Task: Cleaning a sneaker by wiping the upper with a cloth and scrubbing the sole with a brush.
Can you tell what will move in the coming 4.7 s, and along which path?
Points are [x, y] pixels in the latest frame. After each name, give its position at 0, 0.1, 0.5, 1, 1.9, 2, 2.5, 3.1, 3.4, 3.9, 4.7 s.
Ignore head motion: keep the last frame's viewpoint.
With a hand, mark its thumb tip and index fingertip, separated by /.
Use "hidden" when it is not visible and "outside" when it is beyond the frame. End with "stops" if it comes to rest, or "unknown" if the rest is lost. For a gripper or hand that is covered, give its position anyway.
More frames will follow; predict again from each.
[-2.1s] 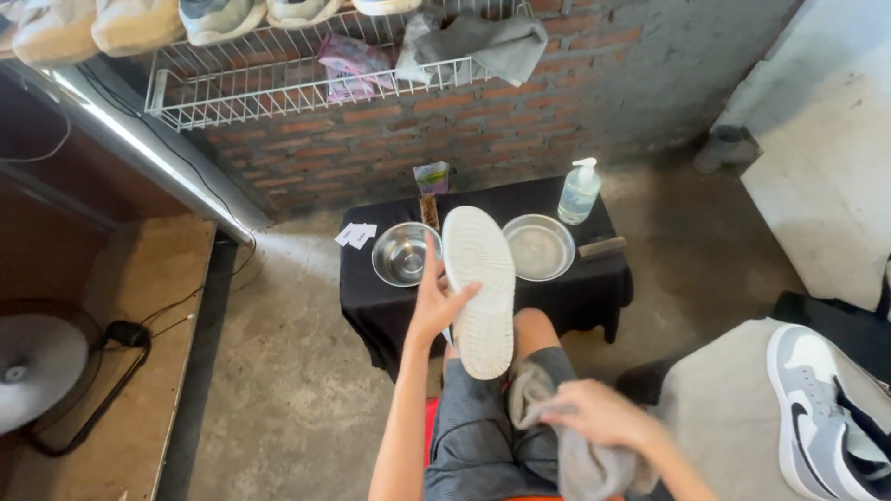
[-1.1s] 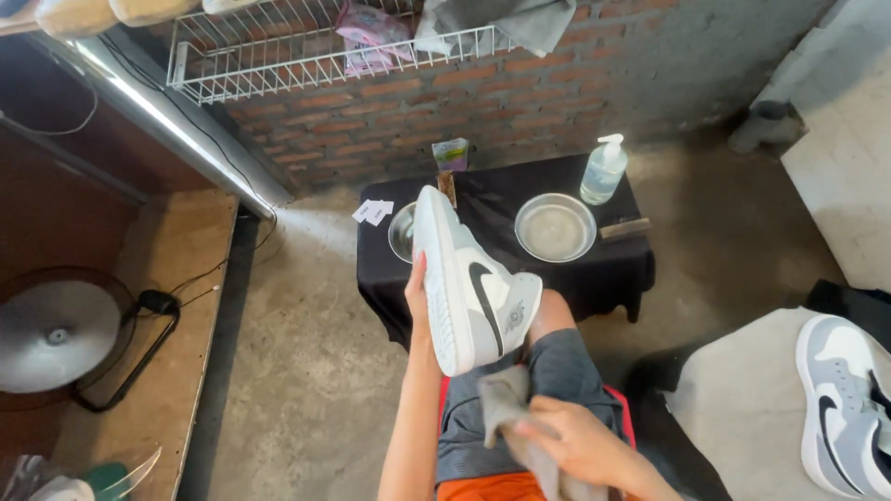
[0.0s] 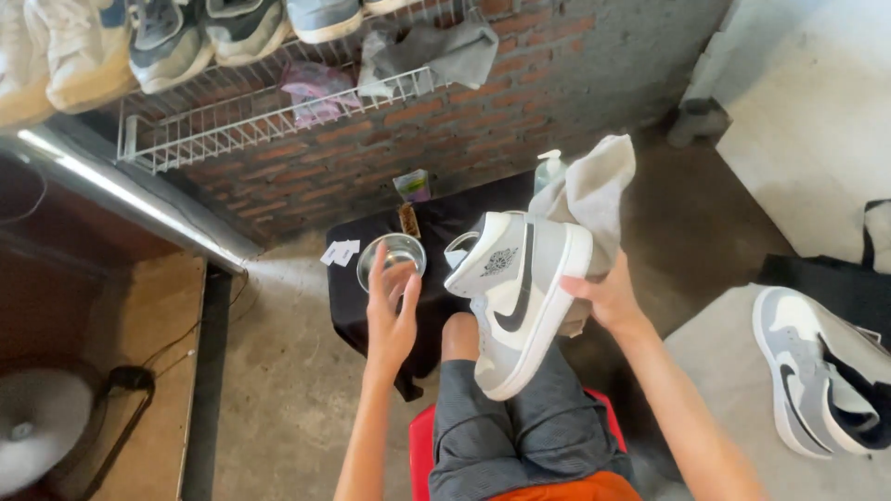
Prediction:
grey and white high-top sneaker: [522, 295] [516, 297] [498, 305] [468, 304] [470, 306] [467, 300] [461, 288] stops
grey-beige cloth: [592, 195] [579, 208] [542, 232] [521, 247] [518, 220] [494, 221] [553, 380] [509, 271] [552, 343] [498, 305] [514, 344]
left hand: [417, 280]/[381, 242] [436, 262]/[404, 217] [493, 254]/[448, 207] [466, 243]/[432, 226] [472, 234]/[432, 220] [464, 233]/[425, 221] [442, 227]/[406, 221] [437, 228]/[401, 225] [436, 225]/[399, 223] [421, 228]/[390, 230] [432, 235]/[397, 227]
right hand: [544, 285]/[566, 226] [533, 300]/[560, 232] [525, 323]/[544, 251] [500, 285]/[507, 265] [500, 284]/[495, 266] [498, 296]/[492, 279] [549, 343]/[544, 344] [503, 322]/[502, 308] [551, 308]/[551, 297] [496, 357]/[486, 333] [511, 331]/[504, 313]

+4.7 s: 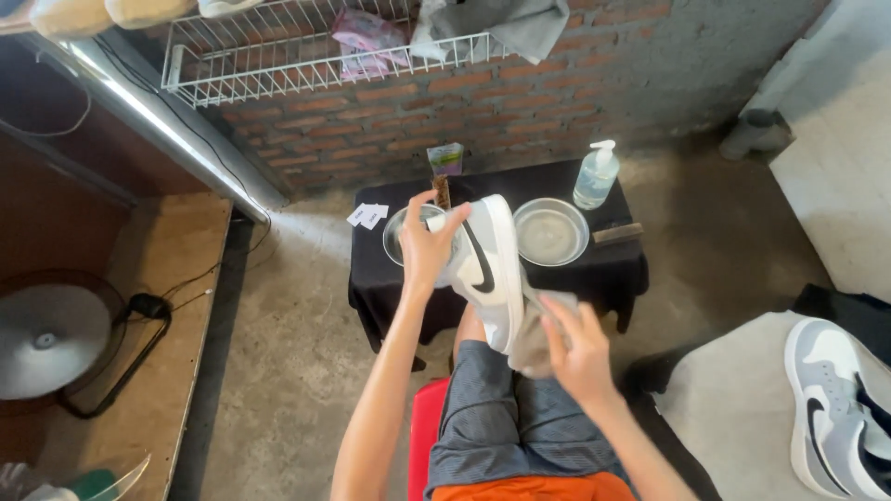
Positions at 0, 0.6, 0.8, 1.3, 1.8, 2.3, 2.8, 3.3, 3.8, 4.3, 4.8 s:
grey and white high-top sneaker: [487, 267] [517, 314] [505, 326] [490, 356] [489, 343] [532, 309] [514, 259] [508, 231] [504, 239] [500, 245] [550, 273]
grey-beige cloth: [540, 331] [591, 285] [560, 285] [538, 349] [521, 311] [564, 283] [539, 340] [528, 373] [563, 333] [581, 238] [583, 391]
left hand: [475, 207]/[437, 195] [516, 327]/[475, 288] [513, 360]/[483, 333] [514, 376]/[458, 305] [449, 343]/[475, 279] [469, 293]/[491, 253] [464, 274]/[460, 220] [418, 273]/[430, 207] [474, 261]/[422, 209] [492, 256]/[412, 205] [550, 386]/[564, 302]
right hand: [539, 318]/[535, 299] [595, 216]/[584, 216] [561, 300]/[547, 267] [529, 377]/[526, 367] [498, 401]/[491, 387] [500, 319]/[497, 300] [570, 315]/[567, 294] [569, 343]/[557, 332] [608, 315]/[601, 299] [538, 297]/[535, 282] [576, 278]/[554, 286]

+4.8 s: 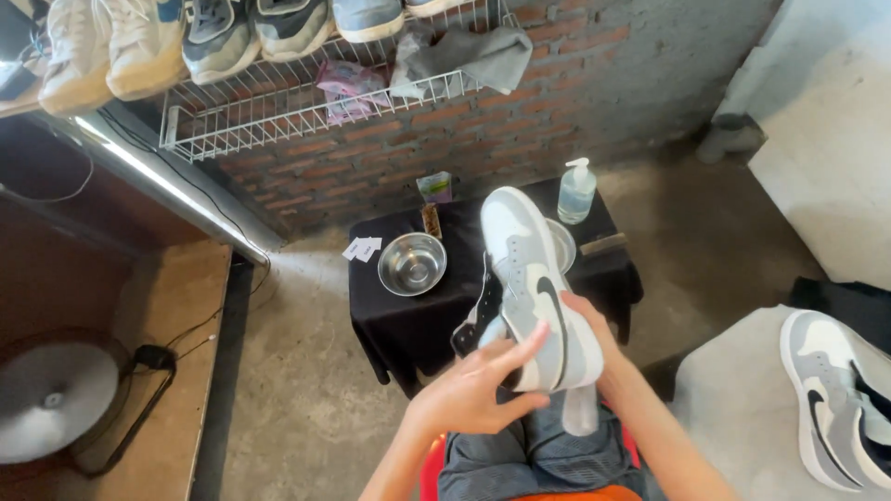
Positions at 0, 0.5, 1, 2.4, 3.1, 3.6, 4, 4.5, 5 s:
grey and white high-top sneaker: [536, 292] [557, 263] [565, 274] [533, 294] [500, 270] [520, 326] [515, 329] [528, 323] [515, 325]
grey-beige cloth: [581, 406] [542, 371] [511, 316] [625, 265] [582, 297] [587, 247] [591, 371] [563, 401] [563, 401]
left hand: [541, 402]/[547, 319] [569, 396]/[527, 367] [573, 390]/[536, 397] [490, 247]/[484, 231] [479, 266]/[435, 219] [522, 351]/[493, 267] [486, 347]/[460, 269] [503, 362]/[479, 293] [489, 350]/[467, 288]
right hand: [564, 295]/[545, 304] [598, 275]/[565, 267] [588, 277]/[556, 268] [608, 300]/[627, 276] [606, 305]/[588, 290] [543, 226]/[547, 224] [540, 332]/[534, 326] [534, 309]/[549, 273] [560, 265]/[528, 268]

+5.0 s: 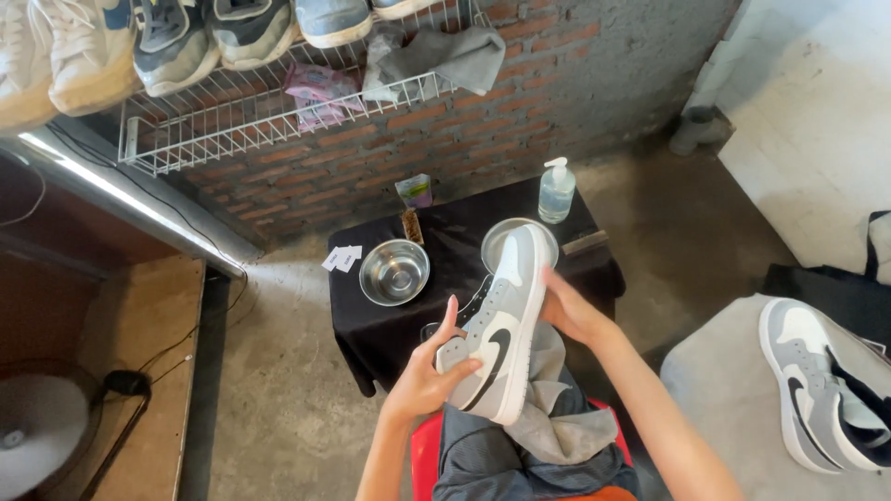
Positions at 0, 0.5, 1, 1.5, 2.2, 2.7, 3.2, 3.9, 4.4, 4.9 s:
grey and white high-top sneaker: [501, 331] [493, 288] [498, 283] [485, 278] [578, 282] [734, 365] [767, 405] [772, 415] [743, 406] [743, 406]
grey and white high-top sneaker: [821, 387] [821, 387] [821, 387] [821, 387] [821, 387] [821, 387] [821, 387] [842, 395] outside [611, 280]
left hand: [477, 361]/[450, 297] [464, 302]/[423, 275] [502, 287]/[494, 269] [503, 321]/[460, 264] [603, 340]/[528, 272] [733, 457]/[664, 343] [760, 487]/[702, 391] [759, 454]/[692, 384] [691, 385]/[646, 325] [557, 309]/[517, 234]
right hand: [542, 267]/[511, 271] [491, 342]/[523, 241] [503, 355]/[494, 342] [521, 382]/[550, 288] [543, 343]/[608, 288] [692, 369]/[760, 364] [725, 406]/[783, 408] [809, 435]/outside outside [672, 284]/[670, 233]

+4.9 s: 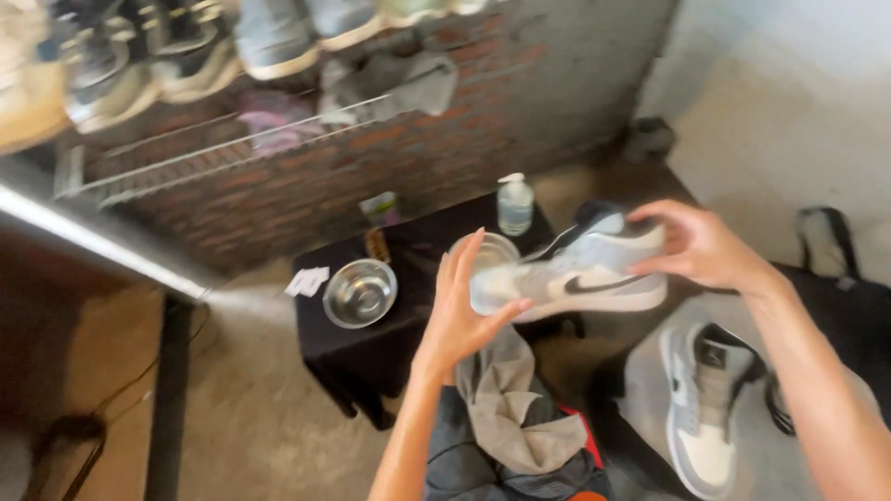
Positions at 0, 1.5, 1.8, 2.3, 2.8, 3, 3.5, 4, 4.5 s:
grey and white high-top sneaker: [578, 271] [413, 325] [404, 319] [433, 336] [413, 330] [419, 334] [403, 330] [420, 330] [424, 326]
grey-beige cloth: [512, 411] [512, 411] [512, 411] [512, 411] [512, 411] [512, 411] [523, 425] [523, 414] [523, 414]
left hand: [525, 303]/[482, 232] [396, 293]/[333, 275] [337, 262]/[325, 246] [415, 282]/[406, 239] [370, 280]/[373, 256] [394, 294]/[378, 260] [368, 295]/[359, 265] [389, 291]/[379, 264] [399, 285]/[392, 257]
right hand: [635, 271]/[631, 223] [428, 354]/[451, 299] [437, 346]/[433, 274] [433, 339]/[407, 355] [451, 318]/[460, 255] [436, 357]/[442, 310] [530, 429]/[526, 424] [504, 314]/[512, 296] [540, 231]/[565, 205]

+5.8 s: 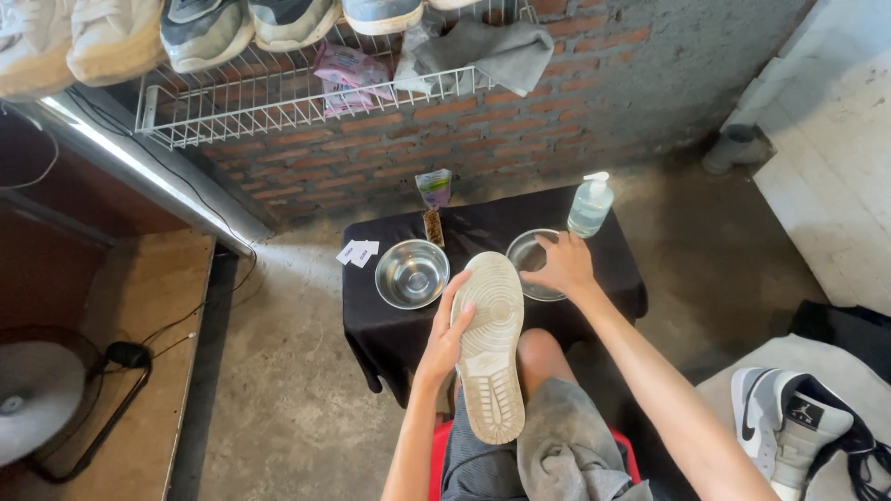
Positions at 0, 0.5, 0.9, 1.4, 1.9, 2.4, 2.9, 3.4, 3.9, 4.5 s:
dark wooden scrub brush: [537, 256] [552, 251] [549, 252] [560, 237] [559, 253] [571, 247] [536, 276] [508, 317] [505, 352] [508, 355]
left hand: [473, 303]/[468, 270] [473, 304]/[468, 270] [478, 303]/[473, 269] [474, 303]/[468, 269] [478, 302]/[471, 267] [470, 299]/[473, 270] [473, 295]/[482, 268] [477, 296]/[486, 268] [482, 295]/[491, 268] [485, 298]/[495, 270]
right hand: [517, 276]/[538, 238] [524, 255]/[551, 221] [522, 262]/[552, 232] [539, 246]/[572, 217] [532, 260]/[561, 233] [547, 258]/[576, 229] [518, 302]/[538, 245] [496, 343]/[494, 281] [495, 380]/[488, 321] [495, 381]/[486, 321]

